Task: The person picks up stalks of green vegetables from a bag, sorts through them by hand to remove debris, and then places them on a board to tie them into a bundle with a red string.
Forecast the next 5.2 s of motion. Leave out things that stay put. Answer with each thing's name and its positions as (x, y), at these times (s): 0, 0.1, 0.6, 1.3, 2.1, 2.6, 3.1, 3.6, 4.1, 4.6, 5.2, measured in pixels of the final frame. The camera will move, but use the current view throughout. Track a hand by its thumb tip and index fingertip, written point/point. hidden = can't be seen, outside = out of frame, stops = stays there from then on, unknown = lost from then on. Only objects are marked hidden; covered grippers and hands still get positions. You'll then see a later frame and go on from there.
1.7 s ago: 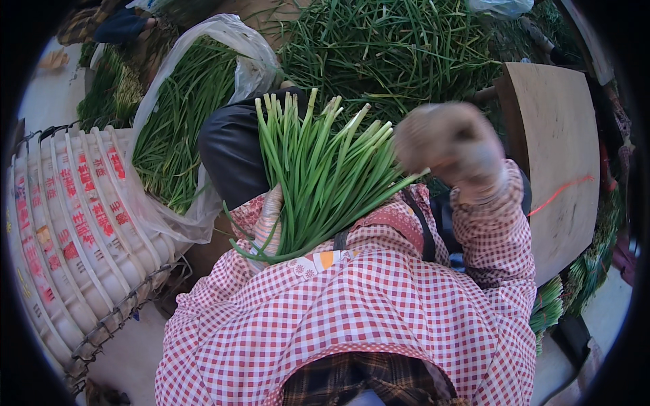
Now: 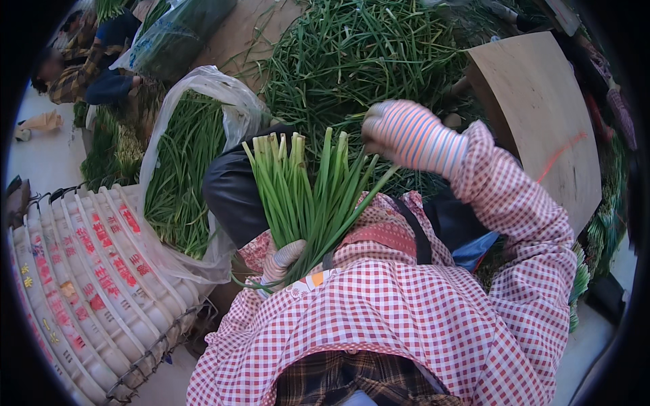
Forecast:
bunch of green chive stalks: (308, 206) (307, 206) (310, 200) (313, 198) (318, 199) (318, 203) (324, 189) (352, 207) (335, 198) (379, 212) (403, 58)
single green chive leaf: (355, 183) (379, 103) hidden hidden hidden hidden hidden hidden hidden hidden hidden
left hand: (304, 242)/(309, 218) (302, 243)/(309, 223) (304, 237)/(312, 213) (308, 242)/(312, 212) (307, 248)/(312, 213) (303, 252)/(303, 218) (313, 260)/(308, 206) (351, 224)/(342, 125) (359, 209)/(320, 131) (393, 221)/(386, 155) (389, 316)/(454, 209)
right hand: (375, 140)/(372, 127) (416, 50)/(414, 49) (347, 145)/(342, 138) (352, 141)/(345, 136) (357, 155)/(342, 148) (392, 20)/(395, 12) (343, 120)/(310, 133) (385, 109)/(354, 125) (423, 125)/(345, 117) (385, 159)/(386, 132) outside

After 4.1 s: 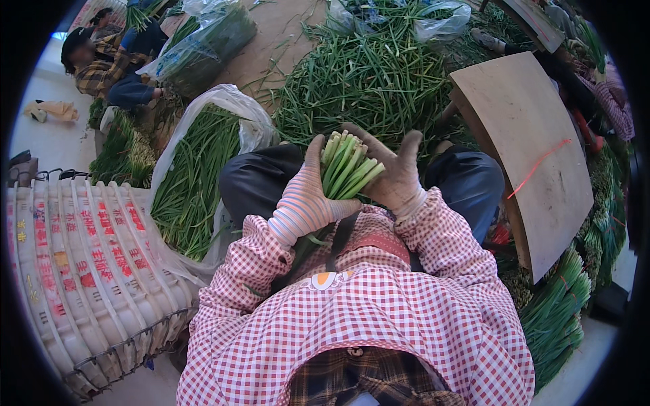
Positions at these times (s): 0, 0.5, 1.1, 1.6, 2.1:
bunch of green chive stalks: (333, 193) (371, 202) (382, 70) (297, 130) (485, 72)
left hand: (354, 203)/(322, 137) (384, 213)/(375, 152) (377, 225)/(429, 174) (284, 156)/(345, 138) (480, 164)/(491, 119)
right hand: (405, 128)/(343, 127) (374, 153)/(376, 135) (383, 16)/(386, 3) (318, 249)/(295, 246) (485, 119)/(482, 73)

